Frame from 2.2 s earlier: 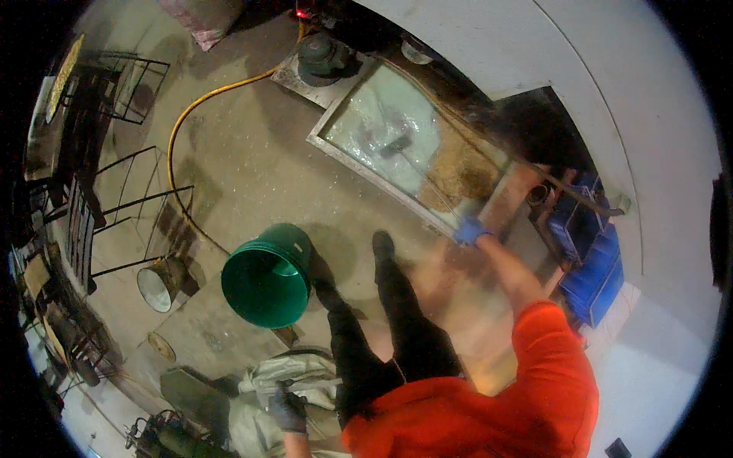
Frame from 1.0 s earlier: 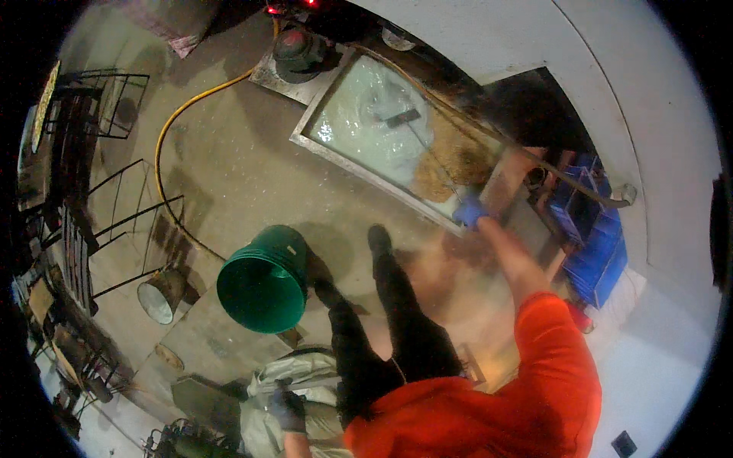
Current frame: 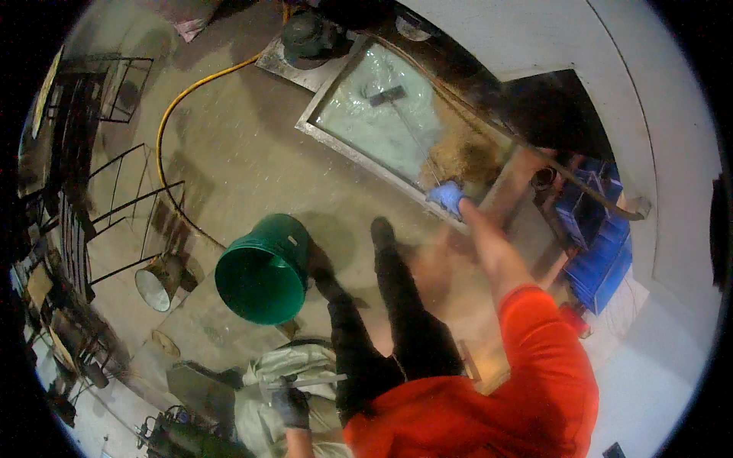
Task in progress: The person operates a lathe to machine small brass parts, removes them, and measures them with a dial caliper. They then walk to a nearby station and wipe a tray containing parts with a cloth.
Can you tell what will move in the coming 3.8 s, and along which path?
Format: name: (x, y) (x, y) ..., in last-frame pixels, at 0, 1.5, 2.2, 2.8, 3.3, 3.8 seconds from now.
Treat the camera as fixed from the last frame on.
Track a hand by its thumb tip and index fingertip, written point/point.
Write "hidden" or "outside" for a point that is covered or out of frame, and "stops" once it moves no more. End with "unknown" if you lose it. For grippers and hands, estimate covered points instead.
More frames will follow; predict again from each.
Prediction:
long-handled metal scraper: (409, 129) (404, 127) (426, 162) (400, 153) (411, 101) (434, 144)
steel dial caliper: (298, 384) (301, 388) (294, 394) (306, 392) (310, 384) (309, 374)
left hand: (278, 380)/(291, 379) (285, 384)/(294, 383) (289, 387)/(297, 385) (292, 389)/(302, 388) (294, 382)/(305, 380) (293, 372)/(303, 372)
right hand: (427, 194)/(432, 198) (433, 192)/(441, 194) (453, 219)/(460, 223) (437, 208)/(445, 209) (433, 156)/(439, 164) (452, 205)/(459, 210)

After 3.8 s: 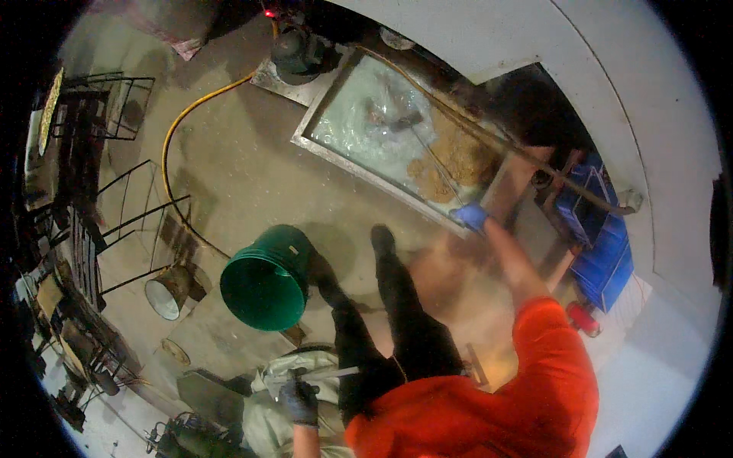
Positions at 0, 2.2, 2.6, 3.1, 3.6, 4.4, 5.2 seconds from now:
long-handled metal scraper: (428, 151) (406, 100) (417, 127) (385, 106) (416, 157) (408, 162) (407, 169)
right hand: (448, 211)/(455, 216) (435, 155)/(435, 150) (442, 188)/(448, 189) (405, 164)/(415, 166) (444, 214)/(455, 217) (442, 216)/(451, 218) (445, 223)/(458, 224)

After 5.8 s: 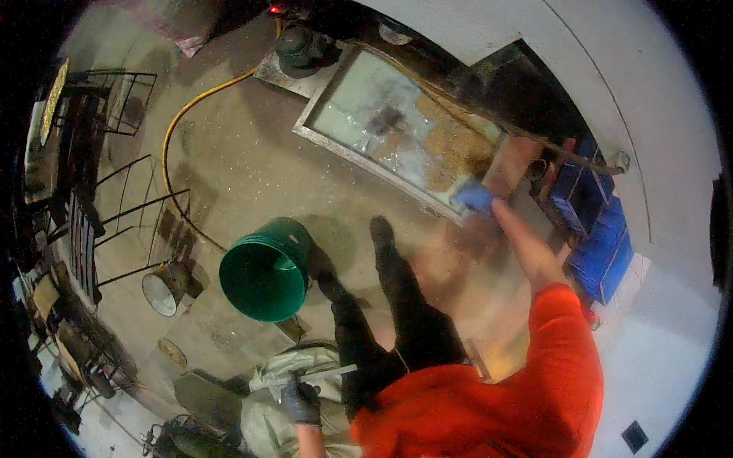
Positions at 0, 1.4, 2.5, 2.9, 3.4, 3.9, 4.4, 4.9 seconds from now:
long-handled metal scraper: (417, 147) (448, 171) (439, 160) (457, 245) hidden hidden hidden hidden
steel dial caliper: (307, 377) (308, 376) (297, 383) (260, 384) (237, 361) (242, 337) (132, 232) (77, 133)
left hand: (292, 376)/(300, 376) (295, 371)/(305, 369) (276, 379)/(291, 378) (238, 382)/(251, 380) (213, 354)/(223, 350) (209, 323)/(225, 321) (116, 221)/(128, 215) (55, 227)/(58, 214)
right hand: (453, 202)/(457, 201) (475, 233)/(478, 230) (454, 217)/(461, 219) (460, 296)/(460, 299) (467, 327)/(467, 336) (449, 276)/(452, 268) (160, 252)/(174, 236) (74, 137)/(91, 129)

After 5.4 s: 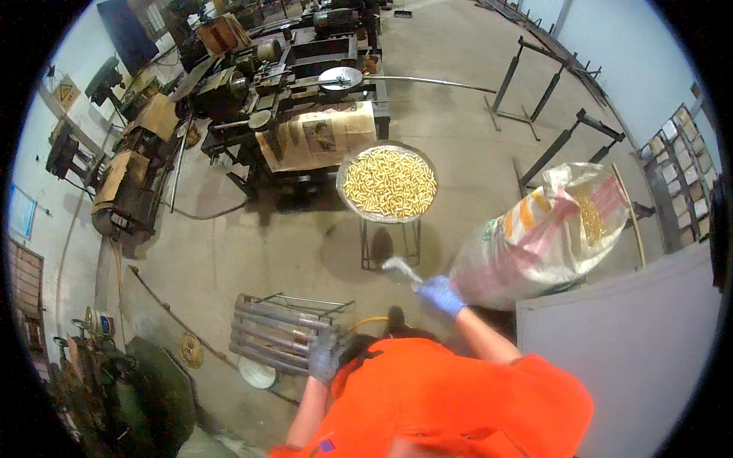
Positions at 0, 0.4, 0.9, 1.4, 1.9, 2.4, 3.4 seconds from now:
steel dial caliper: (408, 273) (401, 229) (363, 144) (372, 111) (375, 106) hidden hidden
left hand: (333, 336)/(336, 327) (313, 284)/(317, 283) (244, 189)/(250, 185) (247, 95)/(253, 99) (289, 58)/(291, 58) (305, 55)/(307, 53) (244, 111)/(247, 111)
right hand: (414, 289)/(423, 295) (409, 244)/(413, 254) (366, 155)/(370, 169) (369, 112)/(378, 123) (366, 105)/(376, 114) (344, 150)/(350, 157) (268, 309)/(275, 315)

